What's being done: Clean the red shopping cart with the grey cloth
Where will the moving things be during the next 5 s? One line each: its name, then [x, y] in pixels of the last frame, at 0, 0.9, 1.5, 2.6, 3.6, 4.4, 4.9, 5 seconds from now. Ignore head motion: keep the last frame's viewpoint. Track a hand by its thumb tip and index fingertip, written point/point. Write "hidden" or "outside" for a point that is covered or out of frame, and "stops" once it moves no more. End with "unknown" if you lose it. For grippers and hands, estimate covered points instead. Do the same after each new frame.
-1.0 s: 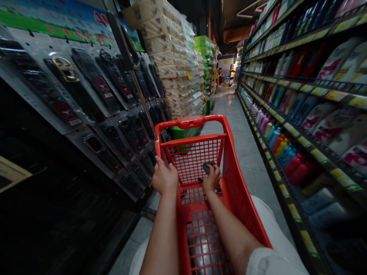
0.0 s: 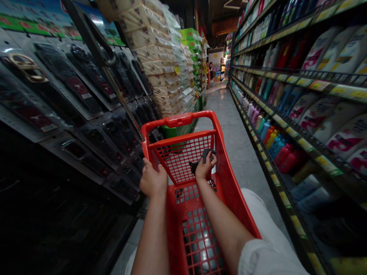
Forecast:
grey cloth: [206, 157] [195, 167] [189, 168] [178, 172] [173, 162] [181, 183] [192, 180] [195, 176]
left hand: [160, 165]/[144, 159] [160, 165]/[144, 159] [160, 165]/[145, 159] [150, 170]/[147, 160] [150, 169]/[146, 159] stops
right hand: [204, 159]/[210, 150] [196, 172]/[196, 163] [190, 172]/[188, 164] [182, 177]/[173, 173] [175, 168]/[168, 163] [180, 188]/[177, 187] [193, 183]/[188, 181] [198, 179]/[192, 174]

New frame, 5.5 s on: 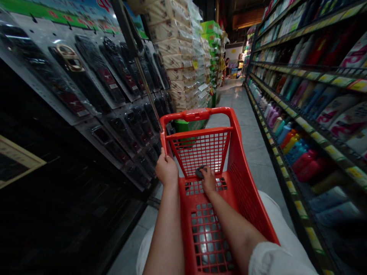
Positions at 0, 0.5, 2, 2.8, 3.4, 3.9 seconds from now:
grey cloth: [201, 172] [201, 161] [214, 159] [214, 166] [215, 172] [216, 175]
right hand: [206, 178]/[200, 171] [206, 168]/[201, 160] [212, 161]/[218, 156] unknown

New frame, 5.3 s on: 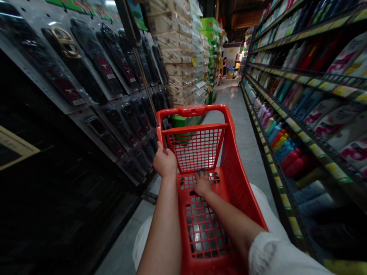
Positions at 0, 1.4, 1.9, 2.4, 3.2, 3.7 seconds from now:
grey cloth: [201, 175] [182, 185] [181, 180] [186, 179] [195, 179] [199, 175]
right hand: [195, 185]/[196, 175] [182, 191]/[179, 189] [180, 181]/[176, 179] unknown

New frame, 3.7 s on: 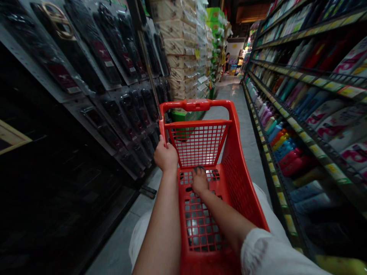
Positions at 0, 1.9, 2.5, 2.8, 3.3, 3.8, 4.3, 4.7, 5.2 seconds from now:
grey cloth: [198, 172] [217, 183] [215, 172] [208, 175] [206, 176] [183, 179] [182, 176] [181, 184] [180, 184]
right hand: [193, 180]/[192, 171] [202, 181]/[209, 177] [209, 175]/[211, 168] [209, 180]/[207, 175] [206, 185]/[204, 176] [185, 196]/[180, 179] [184, 183]/[179, 177] [181, 198]/[177, 193] [178, 200]/[174, 186]

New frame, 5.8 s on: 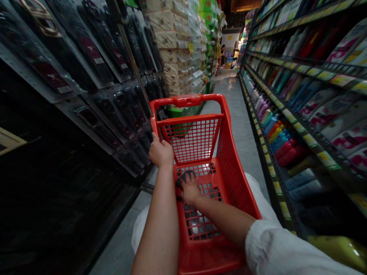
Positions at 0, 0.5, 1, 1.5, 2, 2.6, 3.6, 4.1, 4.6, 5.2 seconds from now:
grey cloth: [185, 179] [201, 172] [169, 176] [164, 163] [166, 162] [163, 143] [172, 175] [167, 163] [168, 177] [169, 204]
left hand: [163, 142]/[153, 133] [159, 143]/[153, 133] [156, 144]/[150, 135] [155, 142]/[150, 136] [156, 142]/[153, 135] [156, 141]/[153, 135] [157, 142]/[154, 136] [156, 142]/[152, 136] stops
right hand: [181, 193]/[181, 179] [198, 178]/[197, 172] [169, 174]/[167, 162] [165, 168]/[160, 155] [165, 168]/[162, 153] [163, 146]/[158, 132] [168, 176]/[163, 169] [165, 160]/[163, 155] unknown

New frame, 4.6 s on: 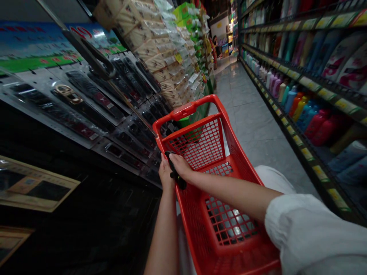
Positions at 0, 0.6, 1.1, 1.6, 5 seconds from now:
grey cloth: [186, 185] [190, 212] [185, 167] [182, 173] [196, 198]
left hand: [165, 157]/[163, 152] [164, 158]/[166, 153] [166, 158]/[167, 152] [166, 158]/[171, 155] [165, 158]/[169, 155]

